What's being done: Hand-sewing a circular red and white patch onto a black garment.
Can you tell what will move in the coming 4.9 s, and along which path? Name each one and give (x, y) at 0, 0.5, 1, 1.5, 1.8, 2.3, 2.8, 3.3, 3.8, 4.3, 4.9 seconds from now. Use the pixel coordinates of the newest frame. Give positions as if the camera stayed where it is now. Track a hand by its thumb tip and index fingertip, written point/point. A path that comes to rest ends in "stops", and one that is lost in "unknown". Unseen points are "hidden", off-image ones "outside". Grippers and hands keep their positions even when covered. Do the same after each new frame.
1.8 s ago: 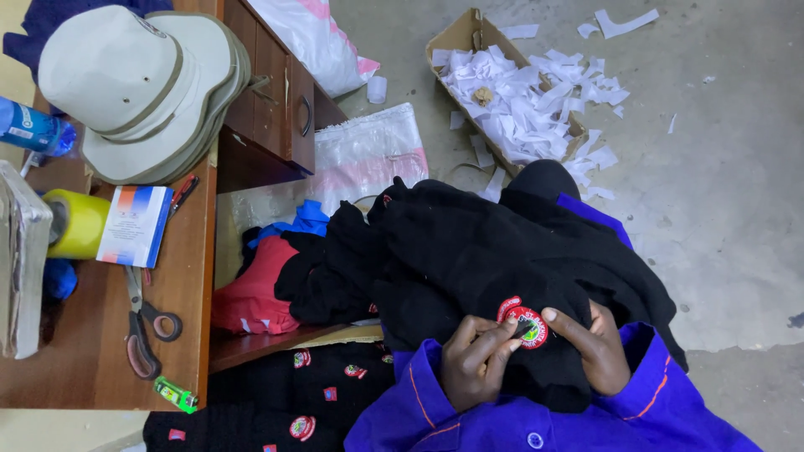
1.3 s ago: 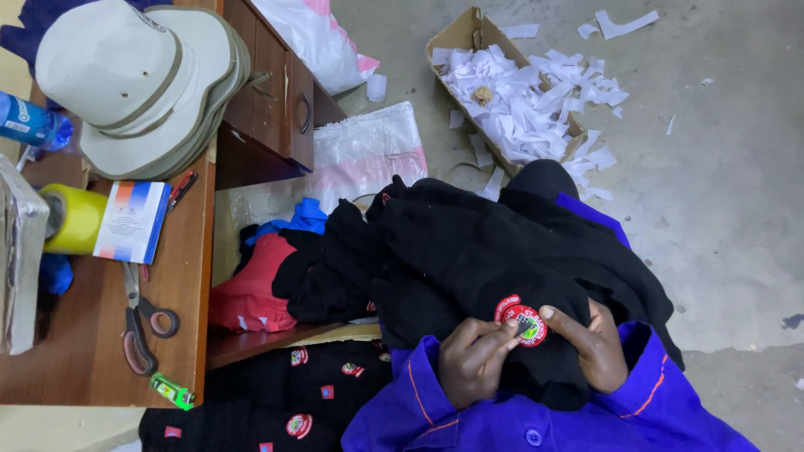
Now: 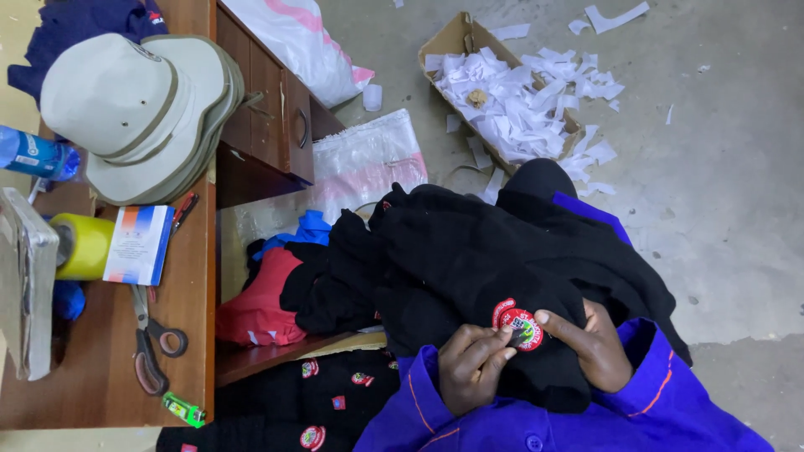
small purple thread snips: (514, 338) (518, 341) (446, 335) (495, 340) (495, 342) (495, 335) (496, 334) (496, 332) (494, 327) (502, 339) (501, 331)
left hand: (512, 350)/(507, 334) (513, 351)/(511, 336) (476, 333)/(475, 307) (494, 353)/(491, 328) (496, 350)/(492, 326) (498, 345)/(492, 320) (500, 345)/(492, 322) (492, 341)/(493, 325) (489, 337)/(490, 321) (495, 347)/(498, 328) (490, 335)/(497, 329)
right hand: (545, 318)/(549, 330) (546, 316)/(551, 327) (549, 320)/(526, 305) (564, 340)/(542, 301) (569, 334)/(554, 305) (563, 330)/(546, 304) (562, 326)/(542, 299) (561, 326)/(546, 306) (562, 328)/(541, 297) (560, 328)/(538, 301) (561, 323)/(546, 306)

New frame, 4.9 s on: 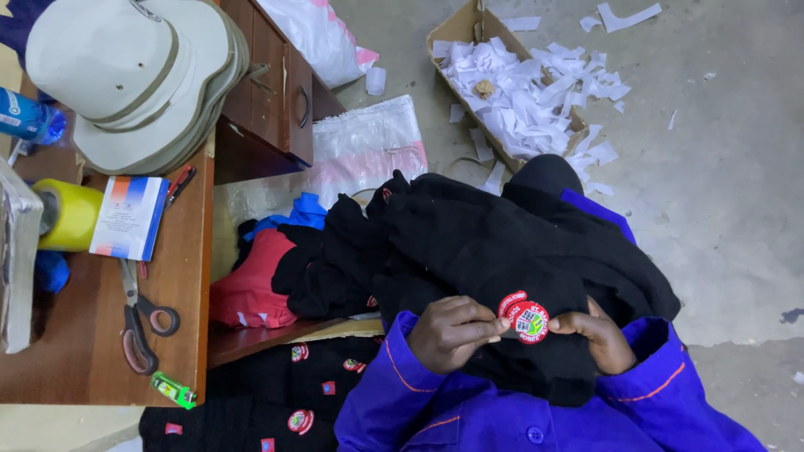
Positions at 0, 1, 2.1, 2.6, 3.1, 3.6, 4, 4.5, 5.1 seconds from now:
black sweater with round red patch: (525, 267) (527, 269) (529, 273) (528, 274) (525, 275) (525, 279) (526, 285) (523, 274) (526, 275)
small purple thread snips: (506, 333) (488, 325) (528, 336) (526, 336) hidden hidden hidden hidden (513, 333)
left hand: (495, 336)/(503, 331) (484, 335)/(487, 315) (513, 352)/(523, 336) (513, 345)/(526, 336) (512, 345)/(526, 333) (535, 419)/(541, 357) (443, 281)/(431, 245) (462, 313)/(458, 286) (526, 357)/(520, 305)
right hand: (562, 327)/(548, 309) (577, 334)/(538, 315) (548, 326)/(544, 314) (549, 328)/(546, 321) (545, 326)/(538, 314) (565, 308)/(537, 293) (565, 316)/(536, 306) (554, 328)/(540, 297) (565, 303)/(554, 294)

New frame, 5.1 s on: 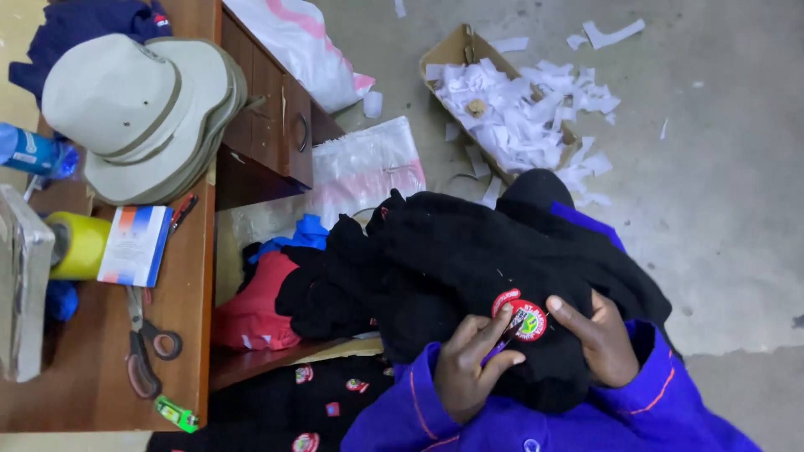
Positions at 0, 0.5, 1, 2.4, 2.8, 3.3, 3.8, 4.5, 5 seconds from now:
black sweater with round red patch: (518, 282) (517, 284) (508, 290) (497, 274) (492, 274) (483, 270) hidden hidden hidden
black sweater with round red patch: hidden hidden hidden hidden hidden (333, 232) (478, 296) (504, 346) (473, 344)
small purple thread snips: (505, 340) (522, 348) (448, 278) hidden hidden (306, 248) (411, 394) (411, 426) (445, 387)
left hand: (519, 363)/(510, 312) (531, 362)/(521, 317) (453, 282)/(441, 251) (384, 244)/(379, 238) (351, 246)/(350, 244) (328, 244)/(334, 240) (422, 419)/(414, 399) (429, 402)/(420, 399) (398, 310)/(343, 262)
right hand: (556, 309)/(546, 300) (554, 310)/(546, 304) (581, 306)/(576, 301) (531, 318)/(515, 287) (525, 319)/(510, 289) (497, 302)/(484, 289) (551, 302)/(559, 237) (520, 390)/(475, 339) (485, 353)/(490, 355)

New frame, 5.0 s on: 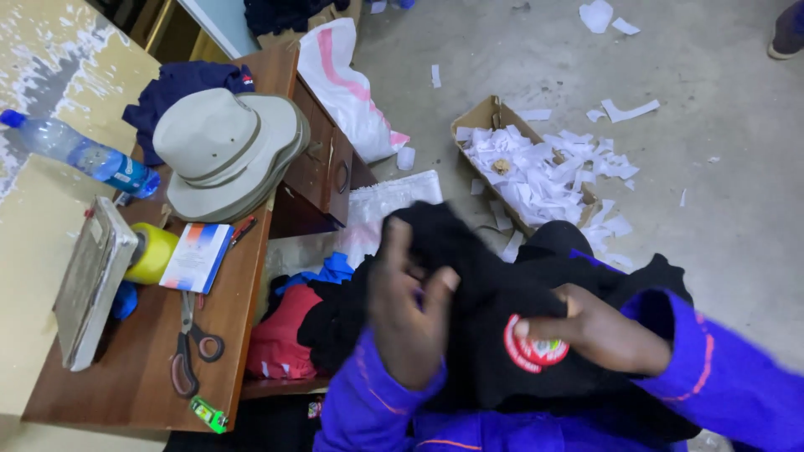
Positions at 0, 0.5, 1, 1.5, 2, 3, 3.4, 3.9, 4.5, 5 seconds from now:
black sweater with round red patch: (515, 320) (533, 289) stops
small purple thread snips: (483, 368) (508, 346) (513, 341) (509, 339) (512, 334) (506, 339) (501, 348) (508, 347) (511, 342) (505, 344)
left hand: (453, 280)/(412, 234) (521, 357)/(508, 329) (523, 351)/(511, 330) (518, 349)/(508, 334) (517, 345)/(508, 332) (516, 348)/(506, 334) (505, 360)/(500, 342) (505, 357)/(501, 344) (516, 352)/(507, 339) (512, 357)/(506, 336)
right hand: (523, 338)/(527, 341) (552, 311)/(537, 308) (557, 310)/(545, 310) (553, 317)/(543, 312) (554, 322)/(552, 322) (555, 321)/(543, 313) (551, 313)/(541, 318) (550, 313)/(537, 314) (548, 323)/(541, 320) (550, 327)/(537, 318)

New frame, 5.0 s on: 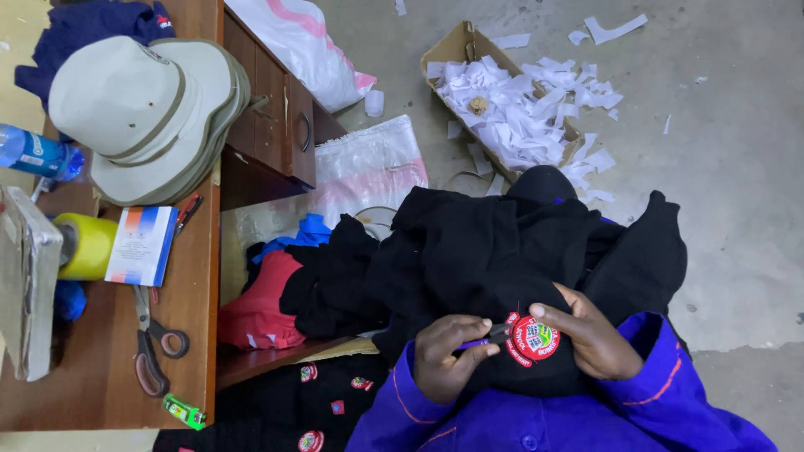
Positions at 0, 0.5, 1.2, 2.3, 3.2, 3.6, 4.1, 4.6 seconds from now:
small purple thread snips: (487, 338) (502, 335) (502, 332) (511, 329) stops
left hand: (496, 350)/(488, 329) (501, 349)/(503, 323) (499, 342)/(501, 321) (505, 342)/(504, 329) (506, 343)/(500, 326) (506, 345)/(501, 327) (503, 343)/(500, 326) (507, 344)/(506, 324)
right hand: (534, 312)/(521, 300) (539, 320)/(523, 307) (542, 313)/(526, 300) (541, 316)/(528, 315) (543, 310)/(527, 310) stops

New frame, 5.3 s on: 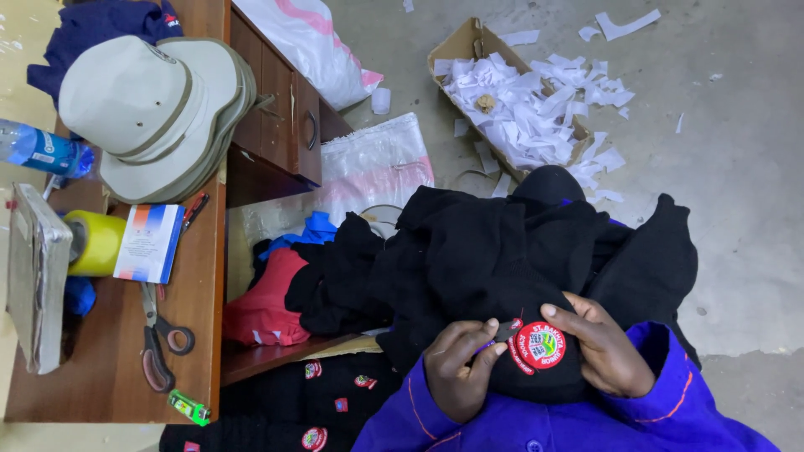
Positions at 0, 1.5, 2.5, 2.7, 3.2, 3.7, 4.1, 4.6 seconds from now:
small purple thread snips: (499, 336) (514, 356) (522, 355) (524, 348) (511, 348) (514, 352) (518, 351) (523, 353)
left hand: (505, 347)/(496, 326) (518, 369)/(513, 345) (523, 367)/(520, 344) (518, 361)/(520, 348) (513, 359)/(509, 340) (519, 365)/(513, 345) (518, 366)/(515, 342) (525, 366)/(520, 347)

